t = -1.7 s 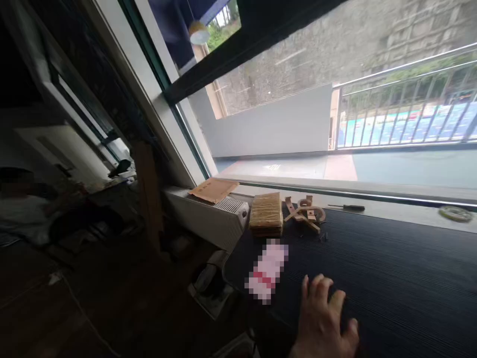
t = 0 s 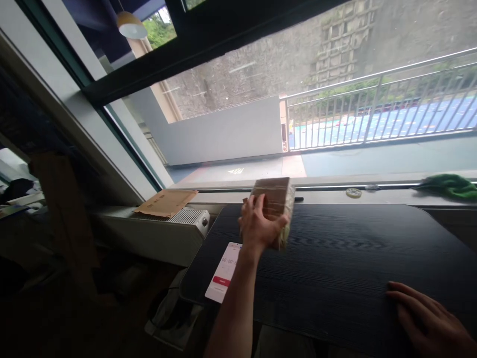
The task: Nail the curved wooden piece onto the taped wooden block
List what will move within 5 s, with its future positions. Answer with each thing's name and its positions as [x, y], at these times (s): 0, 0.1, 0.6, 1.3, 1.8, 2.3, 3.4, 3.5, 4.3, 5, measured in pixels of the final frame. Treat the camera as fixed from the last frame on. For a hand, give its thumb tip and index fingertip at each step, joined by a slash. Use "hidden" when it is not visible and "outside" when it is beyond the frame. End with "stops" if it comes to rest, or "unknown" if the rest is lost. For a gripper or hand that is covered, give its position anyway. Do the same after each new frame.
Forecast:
taped wooden block: [274, 207] [302, 225] [323, 263] [312, 267] [321, 270] [326, 284] [316, 258] [316, 257] [328, 275] [328, 275]
black-handled screwdriver: [298, 199] [298, 199] [298, 199] [298, 199] [298, 199] [298, 199] [291, 197] [294, 196] [340, 237] [354, 237]
curved wooden piece: hidden hidden hidden hidden hidden hidden hidden hidden [251, 214] [256, 186]
left hand: [285, 215]/[263, 193] [315, 240]/[289, 208] [313, 293]/[295, 246] [284, 271]/[274, 255] [305, 311]/[295, 265] [309, 294]/[307, 269] unknown
right hand: [398, 310]/[388, 296] [397, 309]/[387, 293] [397, 307]/[386, 293] [343, 251]/[342, 241] [340, 274]/[338, 250] [345, 275]/[326, 260] [290, 198]/[291, 195] [292, 197]/[294, 194] [349, 251]/[341, 244] [359, 250]/[350, 248]

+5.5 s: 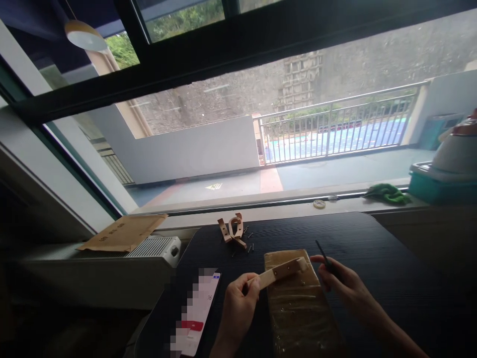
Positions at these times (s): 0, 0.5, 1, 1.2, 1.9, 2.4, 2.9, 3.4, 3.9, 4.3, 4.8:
taped wooden block: [300, 306] [300, 306] [311, 306] [317, 313] [301, 296] [300, 293] [300, 293] [300, 293] [300, 293] [302, 294] [299, 310]
black-handled screwdriver: [327, 263] [313, 256] [339, 251] [358, 258] [331, 276] [330, 282] [361, 286] [362, 305] [366, 309] [358, 294] [345, 280]
curved wooden piece: [282, 271] [282, 265] [306, 250] [318, 255] [295, 267] [299, 285] [306, 292] [306, 310] [306, 310] [302, 305] [297, 298]
left hand: [261, 277]/[264, 284] [261, 257]/[263, 259] [277, 289]/[270, 269] [303, 304]/[304, 271] [278, 305]/[272, 287] [291, 295]/[291, 283] [283, 296]/[287, 283] [278, 321]/[284, 306] [276, 312]/[281, 295] [280, 306]/[284, 296] [271, 308]/[270, 294]
right hand: [321, 267]/[310, 261] [304, 262]/[300, 247] [332, 256]/[331, 254] [348, 262]/[346, 259] [320, 282]/[317, 282] [319, 287]/[309, 285] [336, 284]/[333, 279] [338, 306]/[337, 304] [337, 299]/[334, 300] [329, 296]/[325, 300] [321, 280]/[318, 282]

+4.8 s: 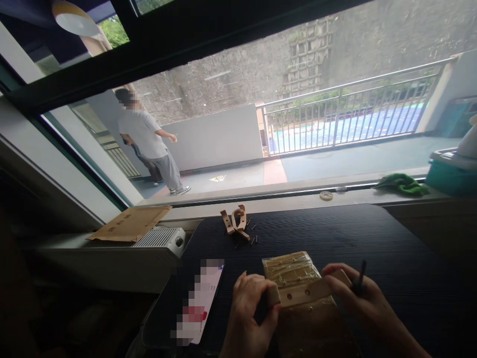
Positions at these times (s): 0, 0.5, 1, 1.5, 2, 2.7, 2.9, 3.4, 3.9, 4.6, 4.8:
black-handled screwdriver: [359, 281] [325, 255] [325, 255] [340, 266] [346, 285] [334, 264] [333, 264] [332, 261] stops
curved wooden piece: [302, 293] [289, 265] [290, 267] [299, 276] [299, 295] [295, 268] stops
left hand: [274, 303]/[274, 289] [271, 271]/[271, 264] [271, 277]/[272, 266] [274, 290]/[278, 269] [279, 307]/[275, 292] [275, 271]/[277, 267] [275, 271]/[277, 267] [276, 271]/[278, 267] [253, 260]/[256, 253] [261, 221]/[257, 215] [263, 215]/[261, 215]
right hand: [328, 276]/[324, 278] [308, 250]/[309, 256] [309, 251]/[309, 256] [320, 265]/[321, 267] [322, 272]/[322, 277] [316, 256]/[318, 264] [315, 255]/[317, 261] stops

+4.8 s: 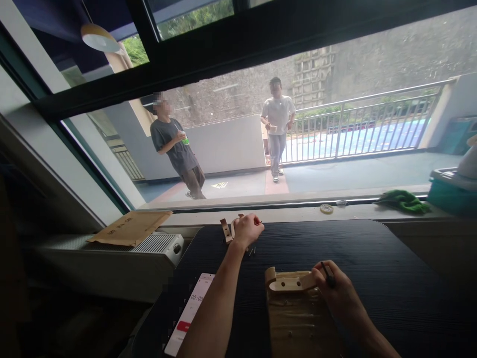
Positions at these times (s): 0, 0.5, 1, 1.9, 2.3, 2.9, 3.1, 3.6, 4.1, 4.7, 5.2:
black-handled screwdriver: [329, 276] [327, 276] [327, 276] [329, 278] [328, 277] [341, 272] [326, 287] [318, 278] [307, 279] [293, 280] [287, 280]
left hand: [263, 226]/[261, 226] [282, 268]/[287, 276] [282, 279]/[288, 288] [285, 281]/[289, 286] [286, 284]/[295, 290] [282, 284]/[293, 276] [281, 285]/[293, 268] [282, 286]/[294, 263] [282, 285]/[295, 263] [280, 290]/[288, 258] [281, 298]/[282, 267]
right hand: [314, 271]/[316, 274] [314, 271]/[316, 274] [314, 271]/[317, 274] [314, 272]/[317, 276] [315, 271]/[316, 275] [338, 280]/[332, 267] [326, 291]/[313, 284] [321, 284]/[309, 280] [311, 281]/[304, 286] [303, 278]/[308, 288] [300, 275]/[301, 283]

